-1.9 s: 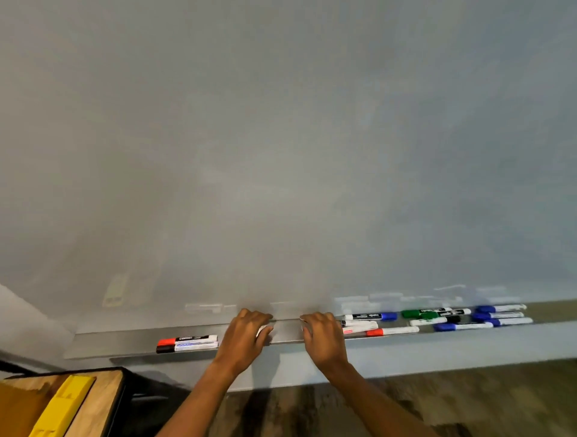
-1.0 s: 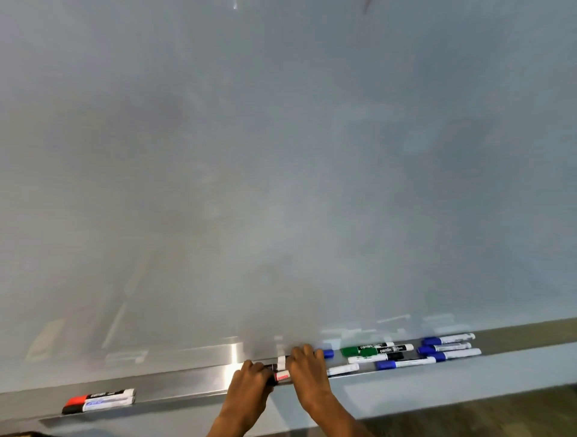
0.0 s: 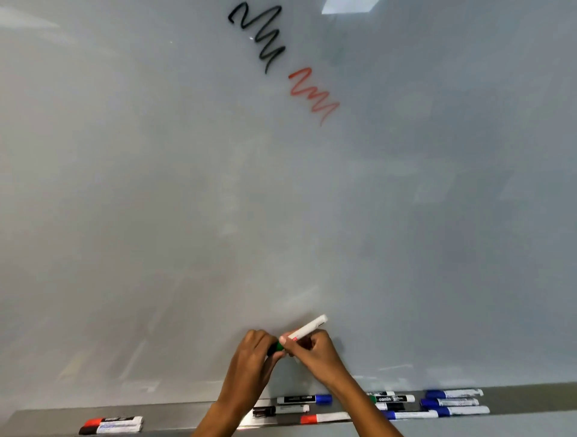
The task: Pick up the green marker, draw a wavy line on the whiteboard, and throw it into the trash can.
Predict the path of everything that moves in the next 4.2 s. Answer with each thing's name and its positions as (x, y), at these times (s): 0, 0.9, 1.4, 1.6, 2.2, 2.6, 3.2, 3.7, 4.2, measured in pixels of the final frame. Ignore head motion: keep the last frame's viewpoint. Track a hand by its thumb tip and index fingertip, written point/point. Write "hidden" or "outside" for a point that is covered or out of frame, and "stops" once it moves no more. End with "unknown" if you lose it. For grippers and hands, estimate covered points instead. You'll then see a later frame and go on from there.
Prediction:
green marker with white barrel: (302, 332) (285, 276) (404, 140) (390, 121) (409, 81) (408, 108) (448, 151) (388, 181) (372, 190)
green marker cap: (276, 347) (246, 291) (226, 204) (249, 153) (281, 129) (290, 131) (305, 170) (310, 186) (323, 196)
left hand: (286, 350)/(279, 350) (245, 296)/(249, 289) (228, 208)/(227, 201) (248, 158)/(249, 156) (283, 130)/(275, 130) (296, 130)/(285, 132) (313, 171)/(301, 166) (321, 188)/(312, 181) (330, 200)/(323, 192)
right hand: (280, 339)/(282, 344) (263, 269)/(256, 279) (361, 121)/(364, 109) (370, 95)/(368, 82) (390, 70)/(392, 52) (398, 94)/(398, 84) (425, 146)/(427, 133) (382, 185)/(375, 175) (373, 191)/(361, 185)

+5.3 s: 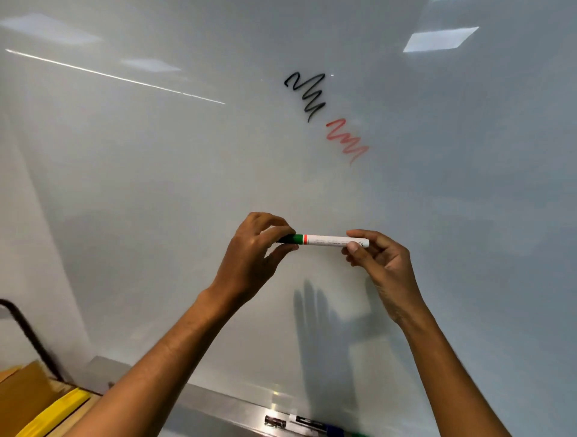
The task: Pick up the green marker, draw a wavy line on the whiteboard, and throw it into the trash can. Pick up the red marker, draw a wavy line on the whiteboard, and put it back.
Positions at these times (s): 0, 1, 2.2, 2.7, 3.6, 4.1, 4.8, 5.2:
green marker with white barrel: (325, 241) outside hidden hidden hidden hidden hidden hidden
green marker cap: (290, 239) outside hidden hidden hidden hidden hidden hidden
red marker with white barrel: hidden hidden hidden hidden outside outside outside (322, 394)
red marker cap: hidden hidden hidden hidden hidden outside outside (308, 390)
left hand: (289, 245)/(286, 234) outside outside outside (236, 432)/(229, 376) outside/(293, 393) (300, 432)/(295, 400) (309, 402)/(305, 380)
right hand: (345, 249)/(341, 238) outside outside outside (250, 427)/(281, 383) outside/(339, 399) outside (327, 394)/(324, 384)

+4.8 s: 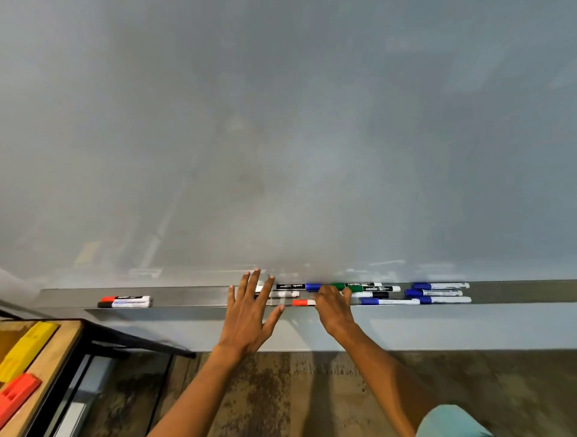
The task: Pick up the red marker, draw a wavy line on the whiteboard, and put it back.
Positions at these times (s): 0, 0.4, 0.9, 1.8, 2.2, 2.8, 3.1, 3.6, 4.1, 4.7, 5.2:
red marker with white barrel: (313, 303) (298, 267) (323, 196) outside hidden outside outside outside outside outside (340, 45)
red marker cap: (299, 303) (283, 268) (287, 202) (263, 107) outside outside outside outside outside outside (271, 35)
left hand: (282, 303)/(272, 277) (286, 278)/(279, 259) (286, 207)/(282, 201) (267, 107)/(264, 102) outside outside outside outside outside outside (263, 36)/(269, 35)
right hand: (323, 310)/(318, 302) (302, 265)/(298, 257) (317, 198)/(328, 193) outside unknown

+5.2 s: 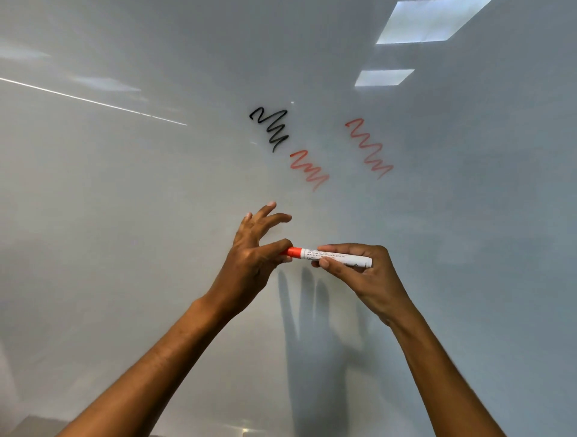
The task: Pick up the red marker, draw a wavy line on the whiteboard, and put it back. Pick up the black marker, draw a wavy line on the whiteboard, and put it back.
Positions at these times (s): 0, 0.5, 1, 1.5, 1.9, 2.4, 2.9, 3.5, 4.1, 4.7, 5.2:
red marker with white barrel: (329, 258) (259, 311) (190, 375) (128, 425) outside outside outside stops
red marker cap: (293, 252) (238, 308) (168, 372) (108, 419) (99, 432) (91, 436) outside stops
black marker with white barrel: outside outside outside outside outside outside outside outside outside (281, 429) (306, 371)
black marker cap: outside outside outside outside outside outside outside outside outside (261, 428) (280, 373)
left hand: (289, 254)/(292, 250) (233, 313)/(232, 305) (156, 382)/(160, 370) outside/(102, 422) outside outside outside/(136, 433) outside outside (255, 436)/(256, 425) (279, 373)/(280, 361)
right hand: (322, 263)/(318, 249) (262, 320)/(260, 306) (177, 378)/(182, 369) (133, 433)/(133, 426) outside outside (158, 436)/(168, 425) outside outside (281, 430)/(289, 422) (292, 361)/(283, 368)

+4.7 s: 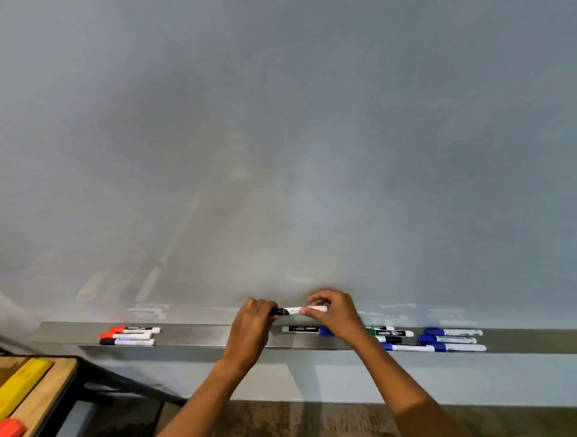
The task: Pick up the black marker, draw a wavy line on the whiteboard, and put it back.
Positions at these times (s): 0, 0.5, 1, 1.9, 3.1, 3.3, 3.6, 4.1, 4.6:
black marker with white barrel: (298, 311) (328, 264) (387, 182) (410, 172) (417, 78) (363, 62) (332, 74) (352, 96) (365, 114)
black marker cap: (279, 312) (298, 268) (337, 206) (372, 209) (287, 24) (256, 1) (231, 11) (234, 31) (247, 42)
left hand: (274, 319)/(275, 311) (300, 269)/(298, 256) (332, 211)/(333, 203) (367, 211)/(374, 242) (271, 20)/outside outside (225, 5)/outside (229, 29)/(233, 21) (239, 41)/(238, 39)
right hand: (300, 313)/(307, 305) (314, 256)/(303, 263) (375, 169)/(347, 188) (408, 154)/(382, 189) (391, 39)/(382, 20) (337, 42)/(339, 12) (311, 59)/(317, 38) (327, 83)/(334, 70) (349, 95)/(355, 84)

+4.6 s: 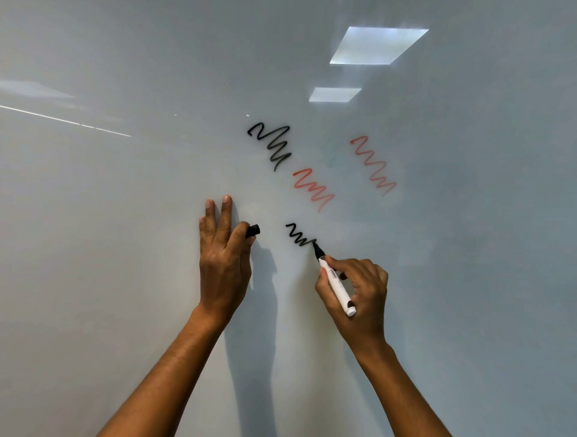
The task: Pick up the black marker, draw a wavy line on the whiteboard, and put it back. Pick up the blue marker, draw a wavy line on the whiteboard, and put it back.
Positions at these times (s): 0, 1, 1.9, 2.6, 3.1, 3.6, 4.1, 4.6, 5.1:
black marker with white barrel: (335, 280) (347, 318) (284, 341) (186, 409) outside outside outside outside outside
black marker cap: (252, 231) (264, 293) (240, 340) (143, 414) outside outside outside outside outside
left hand: (250, 235)/(249, 233) (264, 296)/(267, 287) (229, 344)/(232, 333) (129, 420)/(139, 399) outside outside outside outside outside
right hand: (324, 270)/(326, 261) (354, 313)/(336, 309) (285, 349)/(270, 340) (183, 406)/(167, 412) outside outside outside outside outside

